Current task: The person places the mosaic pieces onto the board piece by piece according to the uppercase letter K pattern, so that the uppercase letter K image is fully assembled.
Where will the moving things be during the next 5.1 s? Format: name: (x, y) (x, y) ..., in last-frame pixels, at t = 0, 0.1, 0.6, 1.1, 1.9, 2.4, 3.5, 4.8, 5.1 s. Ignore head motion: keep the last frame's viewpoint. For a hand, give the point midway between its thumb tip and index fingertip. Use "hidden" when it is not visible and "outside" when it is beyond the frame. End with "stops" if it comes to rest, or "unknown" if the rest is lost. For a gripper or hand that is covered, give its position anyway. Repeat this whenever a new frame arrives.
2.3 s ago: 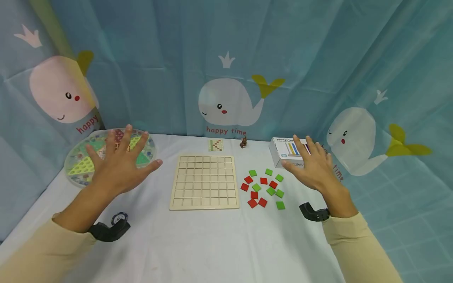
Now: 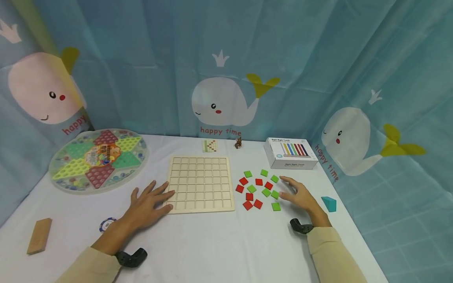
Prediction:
green square mosaic tile: (275, 195) (275, 195) (275, 193) (279, 188) (269, 165) (248, 155) (197, 152) (185, 160) (184, 160)
right hand: (276, 186) (275, 188) (273, 196) (277, 190) (266, 166) (246, 155) (193, 152) (180, 160) (179, 159)

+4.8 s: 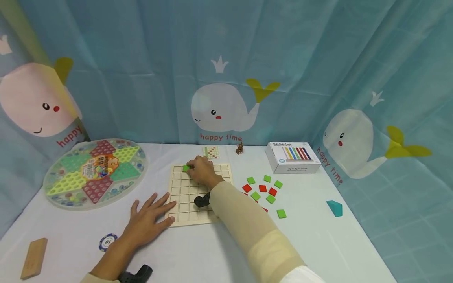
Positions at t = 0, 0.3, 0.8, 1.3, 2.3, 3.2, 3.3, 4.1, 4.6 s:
green square mosaic tile: (282, 214) (282, 214) (282, 214) (282, 214) (282, 214) (282, 214) (282, 214) (282, 210) (284, 197)
right hand: (181, 168) (180, 167) (195, 156) (218, 156) (263, 183) (278, 204) (278, 206) (278, 213) (279, 200)

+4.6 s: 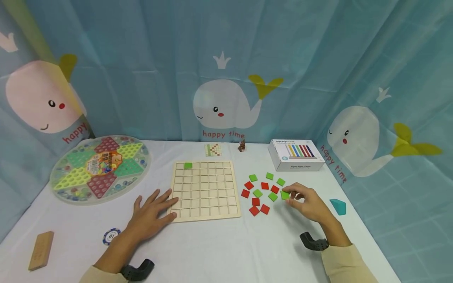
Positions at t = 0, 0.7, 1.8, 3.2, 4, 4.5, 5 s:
green square mosaic tile: (285, 195) (270, 176) (224, 163) (192, 169) (187, 171) stops
right hand: (281, 198) (265, 180) (219, 165) (185, 170) (181, 171) (185, 172) (202, 176)

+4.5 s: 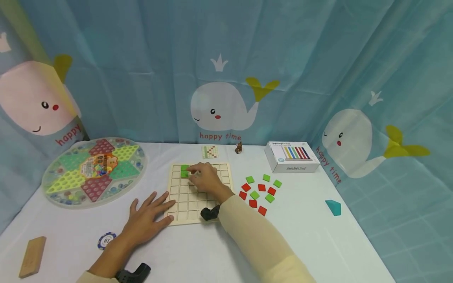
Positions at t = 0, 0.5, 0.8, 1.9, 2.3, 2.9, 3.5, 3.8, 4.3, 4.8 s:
green square mosaic tile: (270, 198) (270, 198) (270, 198) (270, 198) (270, 198) (269, 199) (274, 194) (272, 192) (261, 181) (240, 172)
right hand: (182, 174) (199, 178) (213, 186) (264, 198) (267, 200) (266, 201) (270, 196) (268, 194) (257, 181) (236, 172)

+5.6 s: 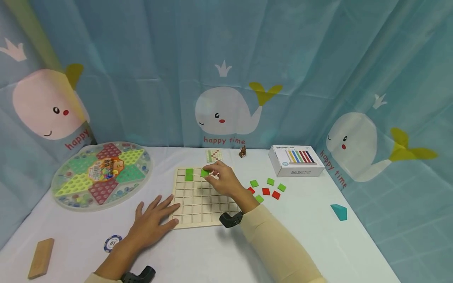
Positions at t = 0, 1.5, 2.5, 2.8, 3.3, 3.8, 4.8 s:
green square mosaic tile: (205, 173) (188, 184) stops
right hand: (199, 174) (182, 185) (207, 176) (223, 178) (249, 186) (257, 196) (258, 198)

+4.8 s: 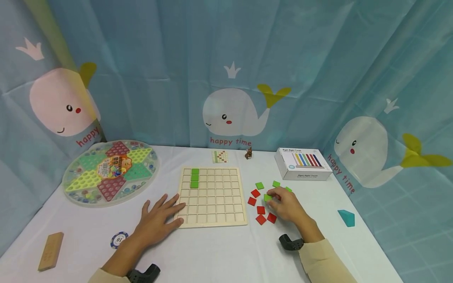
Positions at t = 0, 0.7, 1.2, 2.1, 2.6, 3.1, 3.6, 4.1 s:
green square mosaic tile: (268, 198) (258, 183) (236, 178) (203, 180) (194, 188) (194, 191) stops
right hand: (263, 200) (253, 186) (230, 180) (196, 182) (188, 189) (187, 192) (187, 193) (196, 185)

